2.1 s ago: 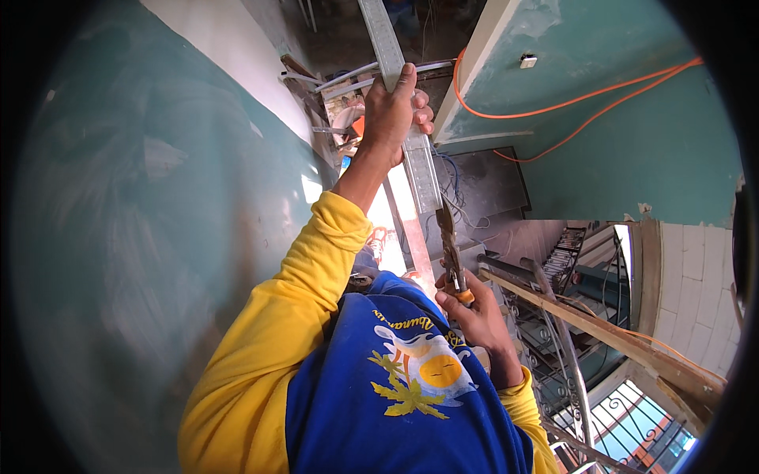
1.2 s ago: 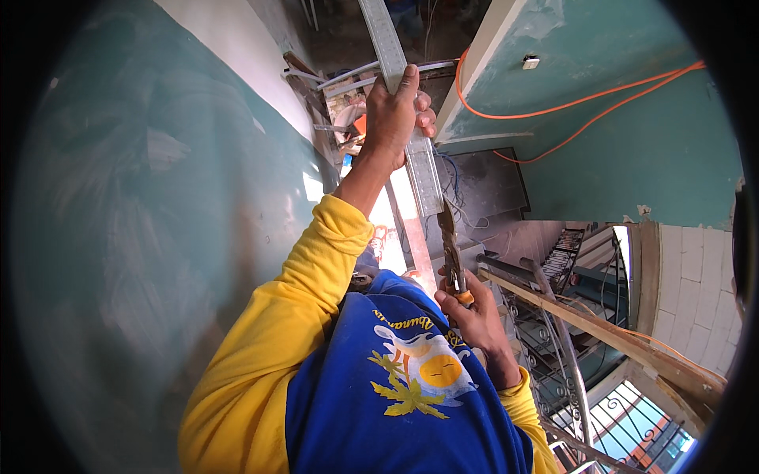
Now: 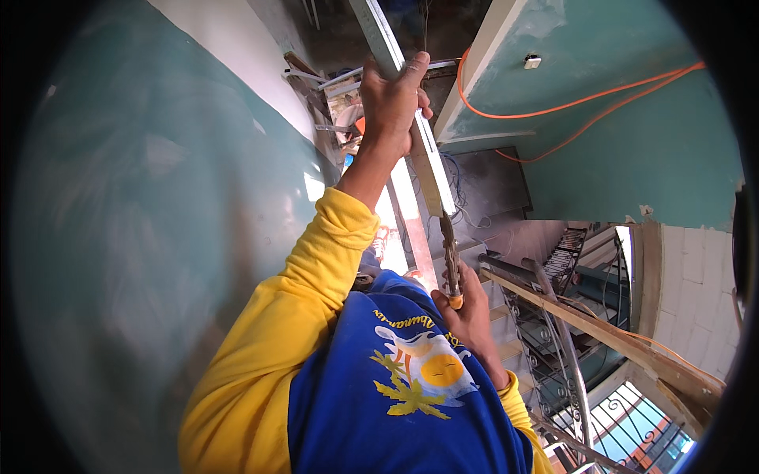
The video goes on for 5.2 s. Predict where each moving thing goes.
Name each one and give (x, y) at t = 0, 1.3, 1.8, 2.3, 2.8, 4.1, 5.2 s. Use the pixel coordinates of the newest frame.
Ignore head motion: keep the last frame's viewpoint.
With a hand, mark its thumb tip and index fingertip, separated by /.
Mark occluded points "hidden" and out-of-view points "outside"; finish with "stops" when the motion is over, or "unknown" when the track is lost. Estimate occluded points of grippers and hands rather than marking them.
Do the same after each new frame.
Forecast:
long galvanized metal channel: (395, 69) (388, 99) (389, 99) (393, 106) (389, 103) (372, 83) (358, 90)
orange-handled tin snips: (452, 263) (444, 268) (444, 266) (441, 267) (442, 266) (431, 260) (432, 268)
left hand: (425, 55)/(403, 62) (400, 70)/(383, 44) (403, 70)/(384, 43) (405, 70)/(386, 43) (401, 72)/(380, 43) (397, 79)/(377, 45) (364, 55)/(361, 31)
right hand: (438, 294)/(450, 267) (438, 309)/(429, 290) (434, 306)/(432, 291) (427, 303)/(427, 286) (428, 301)/(427, 286) (416, 287)/(429, 280) (420, 297)/(425, 284)

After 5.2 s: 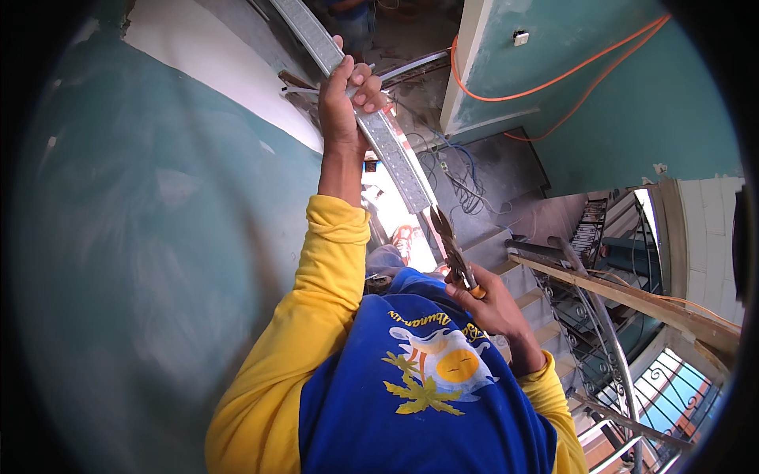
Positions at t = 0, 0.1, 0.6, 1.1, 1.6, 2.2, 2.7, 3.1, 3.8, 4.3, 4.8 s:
long galvanized metal channel: (353, 95) (353, 96) (359, 100) (359, 102) (357, 101) (348, 102) (359, 104) (362, 106) stops
left hand: (351, 60)/(344, 38) (349, 60)/(343, 39) (355, 61)/(348, 38) (355, 64)/(347, 40) (345, 61)/(339, 40) (344, 58)/(332, 63) (355, 57)/(339, 61) (358, 57)/(341, 59) (355, 62)/(338, 59) (354, 61)/(337, 57) (357, 63)/(335, 50)

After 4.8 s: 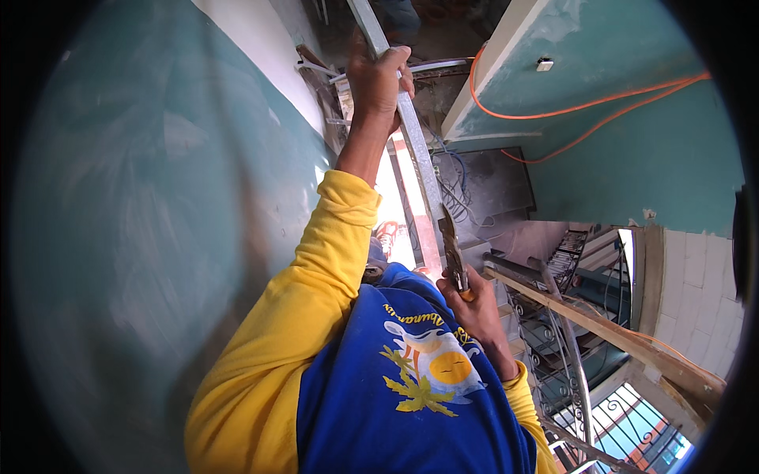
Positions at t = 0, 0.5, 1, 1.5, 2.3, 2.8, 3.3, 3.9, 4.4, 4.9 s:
long galvanized metal channel: (403, 100) (394, 98) (399, 104) (396, 106) (396, 113) (374, 106) (385, 115) (385, 112) (391, 114) (394, 119)
orange-handled tin snips: (454, 261) (453, 271) (479, 250) (479, 248) (455, 254) (491, 252) (458, 258) (466, 253) (464, 250) (451, 248)
left hand: (409, 52)/(389, 33) (400, 47)/(381, 28) (405, 57)/(390, 49) (400, 60)/(386, 53) (413, 75)/(400, 66) (383, 49)/(376, 51) (394, 96)/(362, 57) (389, 91)/(359, 56) (394, 93)/(366, 60) (395, 100)/(372, 62)
right hand: (442, 285)/(449, 280) (447, 299)/(461, 263) (489, 269)/(495, 232) (493, 264)/(492, 230) (456, 288)/(458, 232) (472, 286)/(495, 228) (478, 279)/(467, 236) (493, 274)/(475, 232) (495, 274)/(475, 234) (488, 268)/(458, 232)

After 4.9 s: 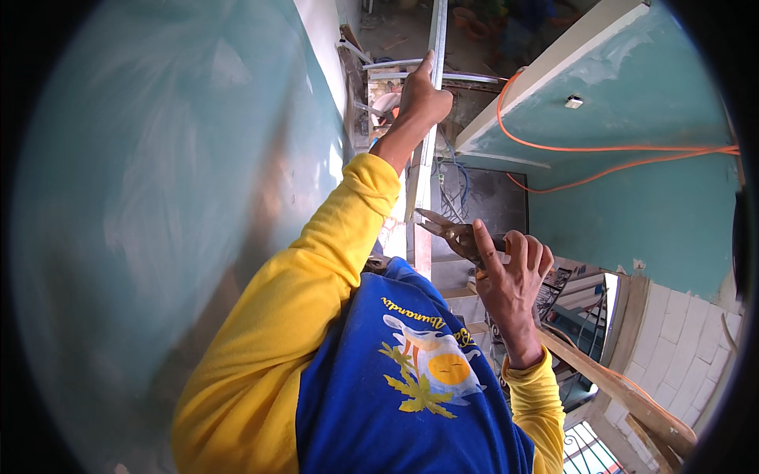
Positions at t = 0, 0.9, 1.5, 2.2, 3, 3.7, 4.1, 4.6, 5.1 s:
long galvanized metal channel: (432, 111) (453, 102) (434, 109) (453, 114) (451, 117) (445, 86) (455, 79) (461, 83) (468, 80)
orange-handled tin snips: (466, 241) (461, 249) (439, 263) (437, 262) (439, 257) (479, 266) (520, 272) (490, 248) (505, 216)
left hand: (437, 94)/(424, 55) (457, 115)/(451, 61) (454, 92)/(463, 63) (473, 101)/(478, 67) (472, 105)/(480, 75) (459, 69)/(459, 41) (467, 63)/(470, 46) (480, 64)/(473, 47) (477, 64)/(469, 52)
right hand: (495, 267)/(479, 225) (476, 288)/(458, 224) (449, 311)/(431, 257) (447, 308)/(430, 264) (452, 294)/(449, 273) (467, 278)/(470, 264) (483, 261)/(493, 240) (491, 253)/(503, 229) (506, 242)/(525, 221)

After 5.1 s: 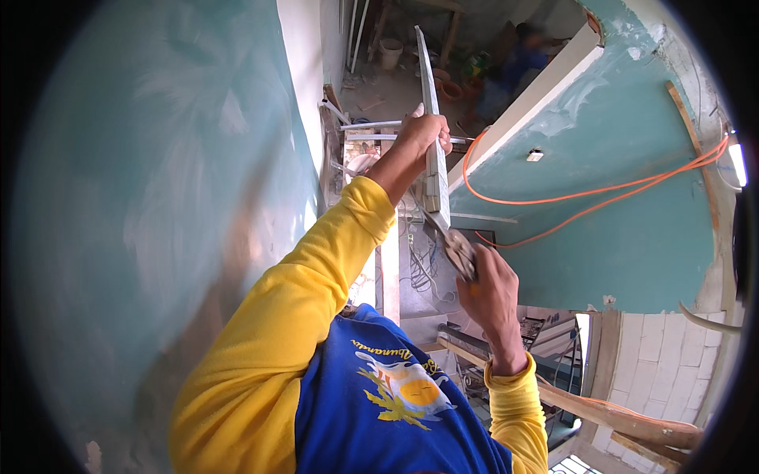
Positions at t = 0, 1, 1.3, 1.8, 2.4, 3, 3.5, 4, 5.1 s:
long galvanized metal channel: (434, 142) (443, 140) (454, 139) (461, 136) (481, 149) (489, 158) (474, 153) (475, 158) (490, 170)
orange-handled tin snips: (463, 256) (487, 270) (447, 313) (514, 312) (550, 281) (538, 276) (518, 269) (521, 271) (514, 297)
left hand: (442, 128)/(436, 117) (453, 129)/(447, 123) (462, 125)/(454, 119) (462, 123)/(461, 119) (488, 130)/(481, 133) (494, 133)/(487, 133) (480, 137)/(473, 132) (480, 136)/(474, 132) (504, 156)/(499, 160)
right hand: (465, 278)/(480, 258) (487, 295)/(488, 272) (474, 322)/(464, 299) (505, 267)/(525, 252) (526, 257)/(535, 256) (506, 273)/(522, 262) (499, 289)/(533, 263) (506, 292)/(529, 260) (493, 306)/(506, 285)

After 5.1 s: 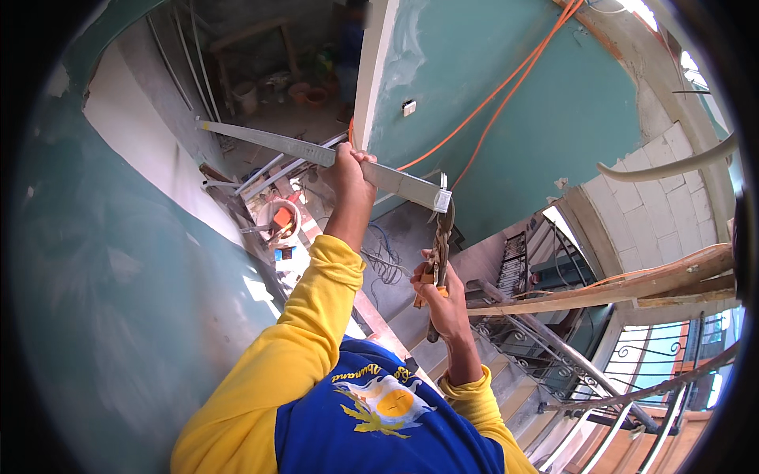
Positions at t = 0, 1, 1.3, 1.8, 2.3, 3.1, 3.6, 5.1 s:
long galvanized metal channel: (344, 164) (354, 179) (359, 179) (349, 180) (347, 182) (346, 182) (344, 185) (300, 197)
orange-handled tin snips: (438, 263) (476, 266) (451, 285) (440, 283) (440, 280) (439, 276) (439, 272) (422, 324)
left hand: (349, 141)/(346, 149) (361, 164)/(332, 182) (373, 168)/(342, 182) (360, 168)/(330, 183) (359, 168)/(336, 179) (357, 167)/(353, 172) (354, 170)/(351, 176) (304, 169)/(298, 175)
right hand: (420, 285)/(424, 256) (477, 289)/(503, 253) (431, 296)/(444, 276) (420, 294)/(431, 272) (420, 292)/(431, 270) (421, 284)/(427, 274) (421, 281)/(426, 271) (412, 344)/(409, 324)

